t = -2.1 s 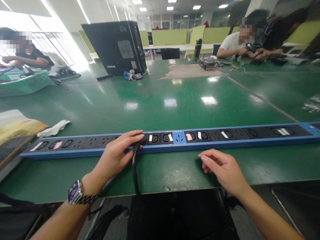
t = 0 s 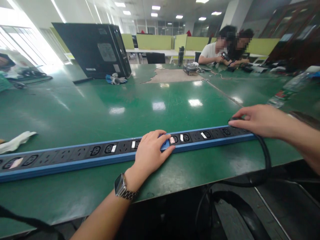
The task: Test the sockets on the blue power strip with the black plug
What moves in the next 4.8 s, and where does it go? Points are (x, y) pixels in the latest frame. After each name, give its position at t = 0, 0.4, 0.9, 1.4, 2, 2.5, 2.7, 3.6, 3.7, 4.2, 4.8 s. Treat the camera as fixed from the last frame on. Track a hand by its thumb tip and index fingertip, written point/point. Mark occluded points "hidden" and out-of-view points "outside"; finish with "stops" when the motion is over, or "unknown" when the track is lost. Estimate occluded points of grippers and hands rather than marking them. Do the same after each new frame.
black power plug with cord: (236, 123) (241, 129) (161, 153) (122, 147) (160, 139) (200, 142) (201, 135) (241, 129) (240, 129) (108, 138) (119, 145)
left hand: (172, 146)/(171, 138) (173, 146)/(171, 137) (166, 139)/(170, 127) (134, 148)/(129, 139) (165, 143)/(164, 133) (184, 160)/(184, 128) (162, 151)/(158, 134) (162, 151)/(159, 135) (161, 151)/(158, 136) (123, 141)/(118, 124) (123, 151)/(125, 142)
right hand: (228, 122)/(234, 121) (235, 127)/(238, 128) (195, 132)/(188, 129) (196, 152)/(197, 157) (194, 152)/(194, 157) (197, 144)/(195, 139) (200, 133)/(201, 136) (234, 132)/(236, 128) (236, 131)/(237, 128) (204, 147)/(197, 143) (199, 156)/(198, 161)

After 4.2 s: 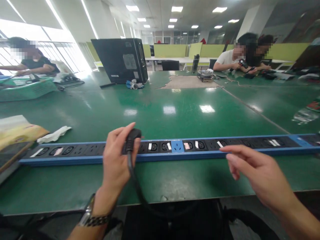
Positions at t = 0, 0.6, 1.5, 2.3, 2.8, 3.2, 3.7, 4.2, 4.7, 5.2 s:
black power plug with cord: (133, 139) (138, 146) (176, 145) (216, 144) (263, 141) (260, 140) (127, 151) (146, 138) (191, 147) (215, 142)
left hand: (144, 143)/(141, 127) (142, 152)/(143, 143) (177, 147)/(180, 139) (184, 153)/(180, 141) (184, 153)/(180, 141) (185, 154)/(181, 141) (136, 145)/(132, 137) (154, 141)/(152, 130) (193, 150)/(195, 133) (180, 157)/(178, 140)
right hand: (222, 156)/(213, 152) (214, 166)/(212, 171) (215, 163)/(214, 171) (213, 143)/(209, 143) (263, 137)/(261, 137) (258, 134)/(258, 138) (219, 159)/(220, 165) (217, 160)/(216, 167) (216, 155)/(211, 150) (211, 141)/(209, 141)

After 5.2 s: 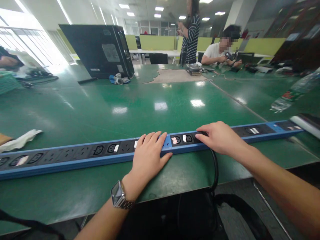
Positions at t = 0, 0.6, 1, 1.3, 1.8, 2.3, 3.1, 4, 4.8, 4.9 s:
black power plug with cord: (202, 135) (242, 131) (103, 142) (121, 150) (163, 140) (169, 140) (203, 132) (248, 132) (123, 148) (125, 149)
left hand: (168, 154)/(165, 136) (170, 153)/(166, 135) (124, 141)/(117, 128) (128, 155)/(126, 144) (169, 144)/(168, 135) (173, 142)/(172, 129) (166, 147)/(162, 131) (165, 146)/(161, 133) (122, 154)/(129, 142) (119, 155)/(131, 145)
right hand: (198, 135)/(197, 135) (239, 130)/(238, 129) (204, 148)/(200, 143) (200, 156)/(199, 158) (199, 154)/(199, 163) (174, 151)/(181, 134) (203, 131)/(208, 136) (245, 131)/(244, 131) (198, 158)/(197, 164) (198, 157)/(197, 164)

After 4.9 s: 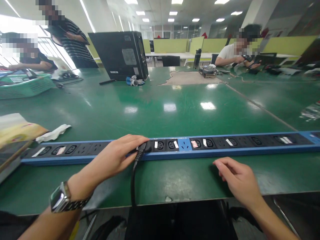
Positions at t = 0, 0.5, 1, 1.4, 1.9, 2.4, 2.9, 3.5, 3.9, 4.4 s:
black power plug with cord: (145, 147) (145, 144) (192, 142) (201, 139) (226, 142) (231, 142) (228, 141) (293, 136) (278, 139) (214, 147)
left hand: (140, 152)/(150, 144) (141, 143)/(144, 131) (187, 148)/(192, 141) (196, 148)/(201, 130) (177, 159)/(172, 137) (206, 186)/(198, 182) (217, 185)/(209, 187) (202, 157)/(205, 139) (203, 157)/(205, 139) (206, 157)/(209, 136)
right hand: (217, 162)/(214, 169) (214, 162)/(213, 170) (214, 159)/(209, 158) (201, 143)/(198, 139) (225, 139)/(225, 143) (226, 142)/(223, 138) (225, 141)/(224, 138) (289, 135)/(287, 136) (270, 139)/(266, 136) (219, 155)/(206, 134)

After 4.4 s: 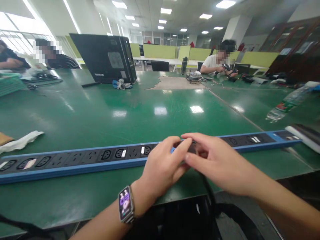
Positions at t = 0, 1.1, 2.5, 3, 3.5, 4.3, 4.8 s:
black power plug with cord: (190, 148) (169, 147) (208, 142) (245, 132) (222, 141) (132, 150) (135, 151)
left hand: (184, 158)/(186, 138) (167, 150)/(170, 142) (168, 154)/(163, 142) (169, 155)/(163, 141) (189, 169)/(184, 141) (131, 155)/(136, 143) (128, 158)/(140, 150)
right hand: (192, 154)/(184, 137) (203, 154)/(201, 158) (207, 141)/(206, 137) (241, 135)/(239, 131) (218, 143)/(216, 139) (210, 158)/(207, 159) (208, 161)/(205, 164)

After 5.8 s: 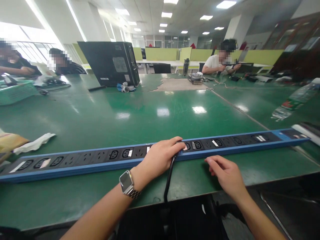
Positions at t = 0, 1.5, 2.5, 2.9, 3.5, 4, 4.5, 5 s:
black power plug with cord: (178, 148) (211, 140) (255, 138) (260, 130) (172, 154) (126, 150) (127, 152) (166, 147)
left hand: (176, 151)/(186, 147) (177, 158)/(175, 141) (178, 157)/(176, 140) (193, 158)/(193, 137) (171, 154)/(172, 141) (131, 155)/(129, 146) (131, 152)/(127, 144) (172, 151)/(169, 143)
right hand: (208, 159)/(205, 164) (211, 141)/(210, 140) (251, 139)/(251, 138) (265, 130)/(263, 126) (185, 165)/(181, 158) (193, 151)/(194, 142) stops

